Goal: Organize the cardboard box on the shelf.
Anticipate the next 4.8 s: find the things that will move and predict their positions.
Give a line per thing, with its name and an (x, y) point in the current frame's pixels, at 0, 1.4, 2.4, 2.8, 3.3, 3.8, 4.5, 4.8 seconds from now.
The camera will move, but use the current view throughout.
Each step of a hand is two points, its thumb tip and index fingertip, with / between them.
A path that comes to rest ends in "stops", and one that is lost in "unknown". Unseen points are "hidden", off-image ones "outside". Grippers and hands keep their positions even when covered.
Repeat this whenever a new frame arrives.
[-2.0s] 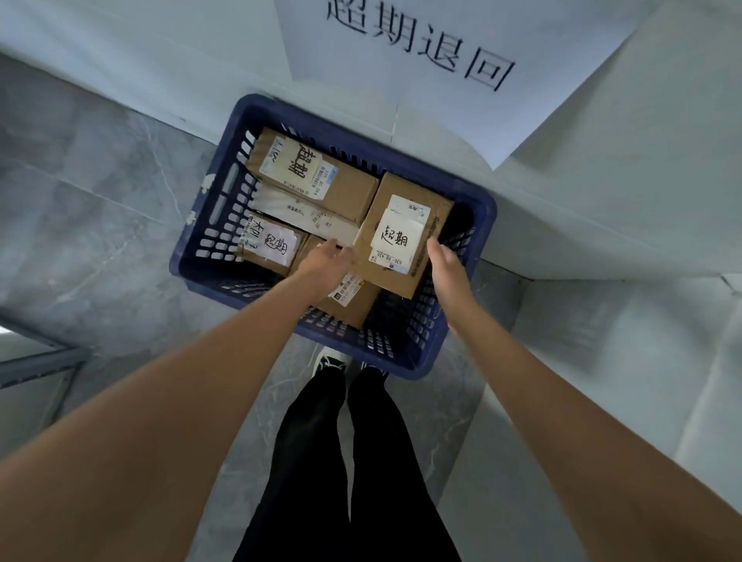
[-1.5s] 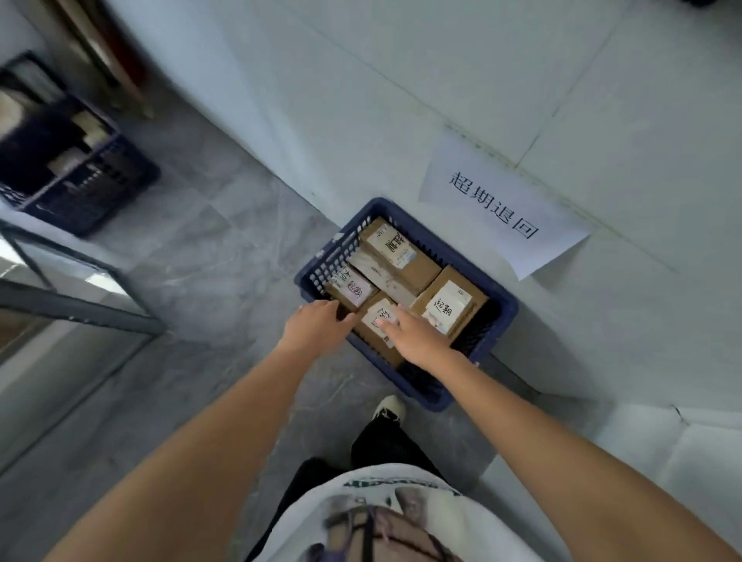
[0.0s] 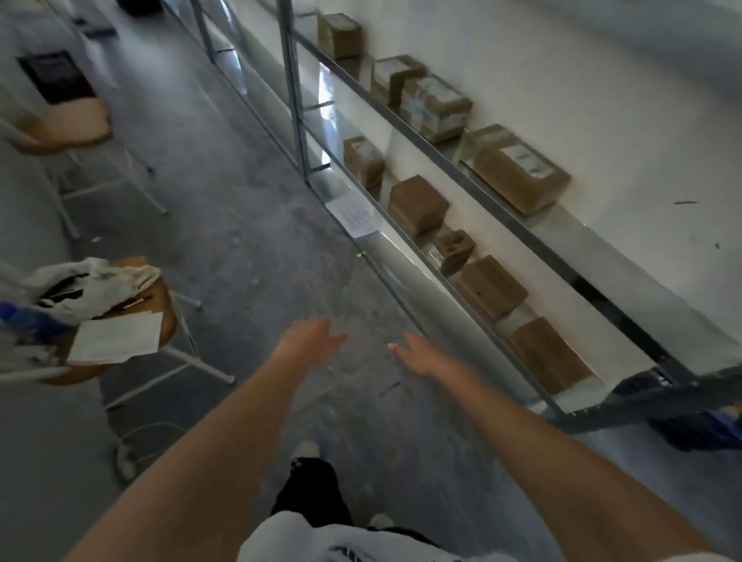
left hand: (343, 335)/(329, 330) (308, 143)/(301, 148) (348, 136)/(348, 140) (350, 137)/(353, 149) (346, 133)/(351, 143) (354, 129)/(356, 134) (386, 169)/(387, 172) (396, 179)/(395, 186)
right hand: (389, 344)/(404, 336) (333, 156)/(343, 166) (374, 161)/(372, 173) (380, 162)/(378, 174) (377, 158)/(378, 170) (377, 159)/(381, 171) (419, 204)/(416, 208) (429, 207)/(426, 218)

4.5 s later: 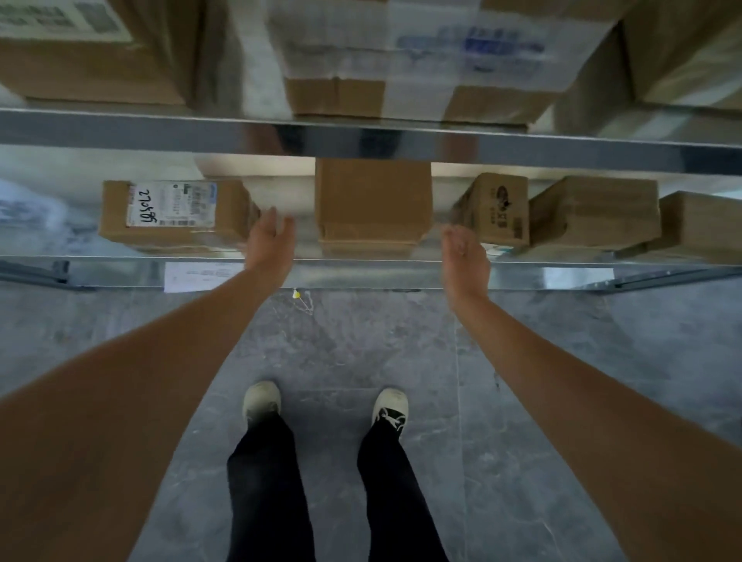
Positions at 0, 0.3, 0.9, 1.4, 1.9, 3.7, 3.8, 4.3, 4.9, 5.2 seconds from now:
large cardboard box marked 太阳: (373, 200) (373, 200) (400, 229) (406, 237) (401, 233) (366, 211) stops
small printed cardboard box labeled 2350: (495, 211) (495, 211) (495, 211) (495, 211) (495, 211) (495, 211) (490, 211) (514, 212) (500, 228) (510, 235)
left hand: (286, 214)/(278, 208) (316, 207)/(312, 211) (328, 205)/(354, 208) (323, 210)/(349, 217) (340, 229)/(368, 228) (483, 216)/(502, 223) (487, 219)/(514, 225) (499, 227)/(517, 227) (507, 222)/(509, 223) (514, 222)/(510, 222)
right hand: (447, 229)/(436, 234) (446, 205)/(437, 218) (473, 200)/(460, 209) (490, 203)/(461, 217) (467, 217)/(449, 231) (533, 216)/(524, 217) (525, 217)/(514, 216) (522, 226)/(549, 223) (546, 246)/(526, 240) (558, 220)/(530, 237)

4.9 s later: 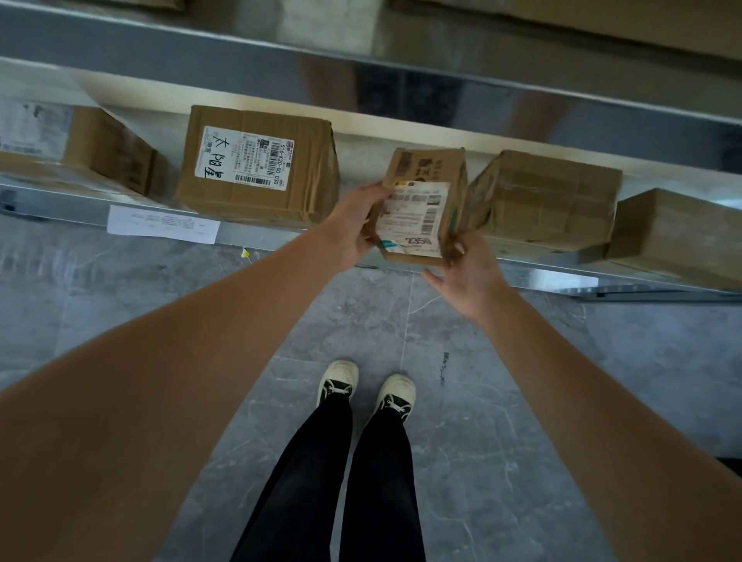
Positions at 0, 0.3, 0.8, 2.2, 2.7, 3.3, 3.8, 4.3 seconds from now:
small printed cardboard box labeled 2350: (421, 206) (427, 217) (420, 232) (406, 190) stops
cardboard box marked 7786: (547, 202) (547, 202) (547, 202) (547, 202) (572, 232) (570, 237) (559, 217) (543, 211)
left hand: (394, 197)/(403, 199) (401, 198)/(404, 198) (399, 202)/(413, 212) (471, 238)/(458, 202) (525, 212)/(534, 218) (535, 205)/(544, 209) (529, 199)/(541, 192) (522, 193)/(509, 174)
right hand: (447, 233)/(435, 224) (455, 202)/(429, 219) (442, 221)/(427, 242) (583, 261)/(608, 246) (658, 227)/(641, 230) (657, 221)/(636, 224) (628, 218)/(630, 206) (609, 232)/(618, 209)

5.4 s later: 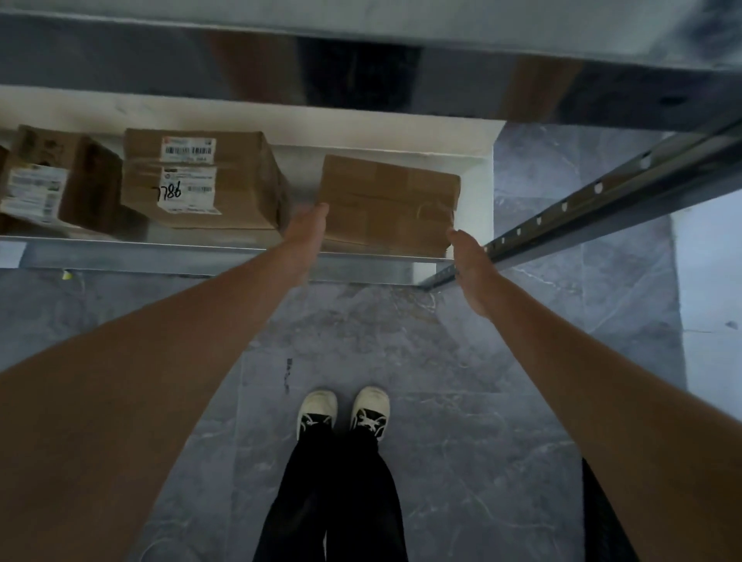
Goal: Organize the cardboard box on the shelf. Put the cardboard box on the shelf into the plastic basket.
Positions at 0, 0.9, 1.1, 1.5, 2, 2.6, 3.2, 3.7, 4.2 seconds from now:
cardboard box with pale 超期 note: (387, 206) (384, 234) (379, 231) (355, 258) (341, 284) (403, 381) outside outside outside
left hand: (325, 204)/(320, 211) (298, 211)/(319, 218) (302, 205)/(323, 218) (316, 179)/(322, 199) (299, 240)/(312, 228) (367, 346)/(370, 341) outside/(665, 544) outside outside
right hand: (444, 229)/(449, 236) (478, 194)/(446, 211) (469, 200)/(444, 219) (411, 269)/(400, 291) (397, 289)/(344, 303) (461, 399)/(413, 390) outside outside outside

